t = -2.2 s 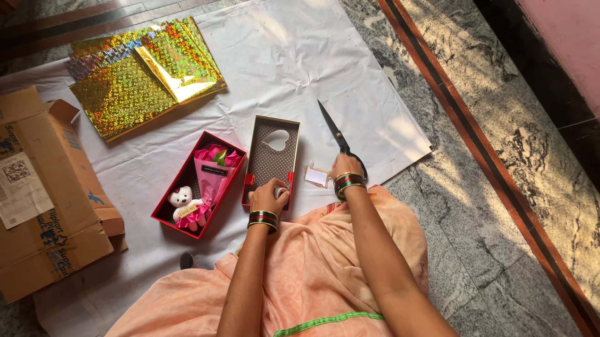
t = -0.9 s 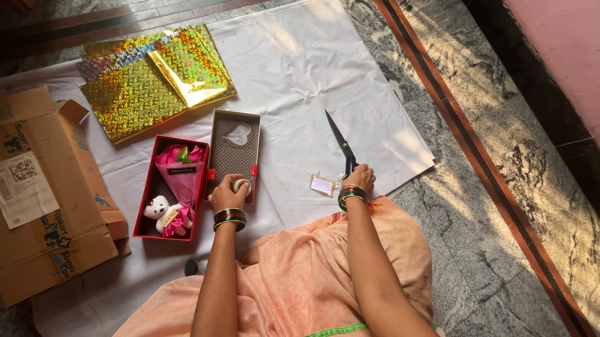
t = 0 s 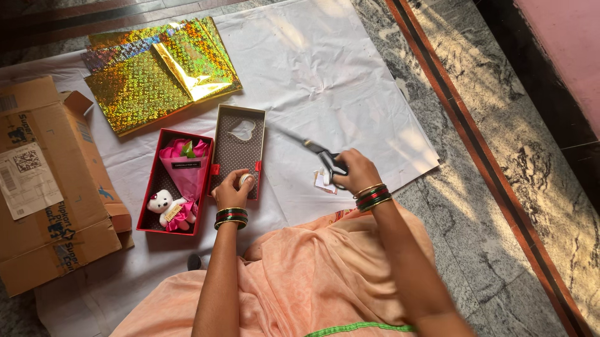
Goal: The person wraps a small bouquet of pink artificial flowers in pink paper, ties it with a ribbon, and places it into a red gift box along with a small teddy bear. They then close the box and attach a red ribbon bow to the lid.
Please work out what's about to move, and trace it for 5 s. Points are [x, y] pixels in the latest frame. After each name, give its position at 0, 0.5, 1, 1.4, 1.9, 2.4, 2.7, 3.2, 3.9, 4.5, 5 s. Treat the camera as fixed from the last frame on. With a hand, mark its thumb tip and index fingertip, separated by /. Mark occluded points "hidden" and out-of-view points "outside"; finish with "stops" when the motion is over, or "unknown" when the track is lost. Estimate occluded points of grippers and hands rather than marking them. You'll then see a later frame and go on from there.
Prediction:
black scissors: [317, 150] [301, 164] [293, 160] [291, 161] [291, 162] [305, 151] [314, 142] [299, 152] stops
roll of clear tape: [247, 181] [244, 177] [245, 173] [246, 175] [246, 177] [235, 181] [238, 193] [234, 188] stops
left hand: [252, 179]/[247, 173] [250, 177]/[241, 165] [250, 174]/[242, 163] [251, 175]/[244, 166] [250, 179]/[246, 168] [235, 181]/[232, 170] [237, 192]/[232, 181] [231, 188]/[225, 178] [225, 187]/[219, 179] stops
right hand: [334, 177]/[339, 161] [332, 169]/[332, 162] [321, 174]/[322, 158] [319, 173]/[320, 158] [319, 175]/[318, 158] [339, 167]/[334, 154] [326, 170]/[334, 161] [295, 186]/[306, 179] [238, 193]/[256, 166] [247, 187]/[254, 169] [247, 188]/[255, 170]

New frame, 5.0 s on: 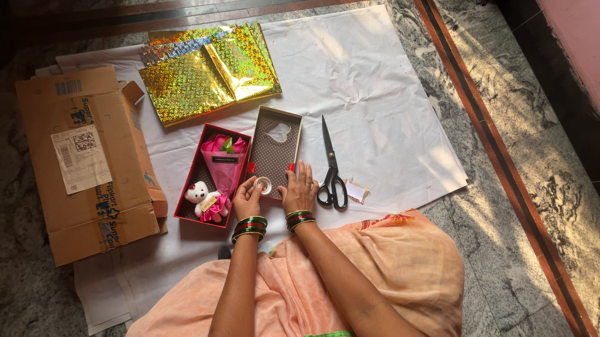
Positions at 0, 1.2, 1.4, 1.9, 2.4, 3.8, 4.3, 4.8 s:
roll of clear tape: [263, 185] [256, 197] [252, 201] [248, 199] [245, 197] [258, 194] [260, 197] [262, 200]
left hand: [260, 185]/[255, 177] [253, 197]/[247, 187] [247, 202]/[243, 192] [243, 200]/[238, 191] [240, 197]/[235, 188] [250, 191]/[254, 184] [253, 191]/[260, 185] [256, 193]/[265, 190]
right hand: [279, 188]/[289, 171] [294, 195]/[302, 176] [303, 191]/[306, 181] [281, 192]/[282, 178] [259, 198]/[262, 184] [272, 186]/[272, 181] [272, 182]/[273, 180] [276, 177]/[276, 177]

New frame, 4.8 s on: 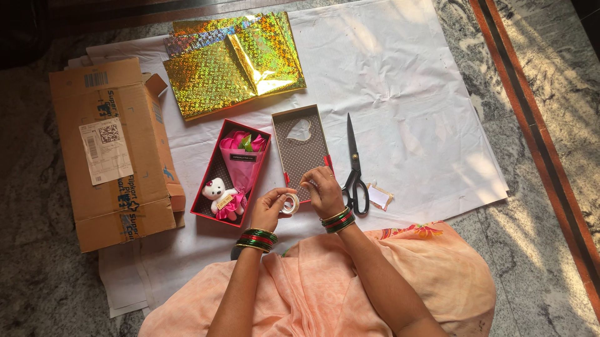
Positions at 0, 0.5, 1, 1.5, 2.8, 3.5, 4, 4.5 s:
roll of clear tape: [290, 203] [291, 206] [291, 204] [290, 214] [295, 223] [284, 217] [273, 205] [266, 189]
left hand: [285, 195]/[294, 192] [288, 198]/[296, 195] [285, 196]/[286, 190] [285, 205]/[288, 203] [295, 212]/[302, 211] [282, 207]/[288, 206] [277, 194]/[276, 194] [275, 186]/[272, 179]
right hand: [305, 182]/[305, 181] [307, 180]/[307, 180] [312, 181]/[310, 179] [310, 190]/[308, 190] [312, 199]/[310, 197] [306, 197]/[304, 193] [297, 181]/[297, 166] [307, 168]/[301, 171]

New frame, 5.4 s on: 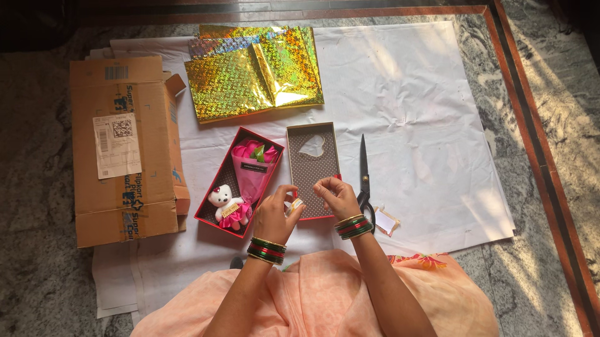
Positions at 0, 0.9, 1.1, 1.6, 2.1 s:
roll of clear tape: [295, 205] [308, 210] stops
left hand: [303, 207]/[294, 190] [317, 218]/[307, 204] [315, 220]/[307, 199] stops
right hand: [316, 187]/[316, 189] [307, 186]/[311, 185] [305, 184]/[308, 183] [301, 185]/[306, 184] [299, 186]/[305, 183]

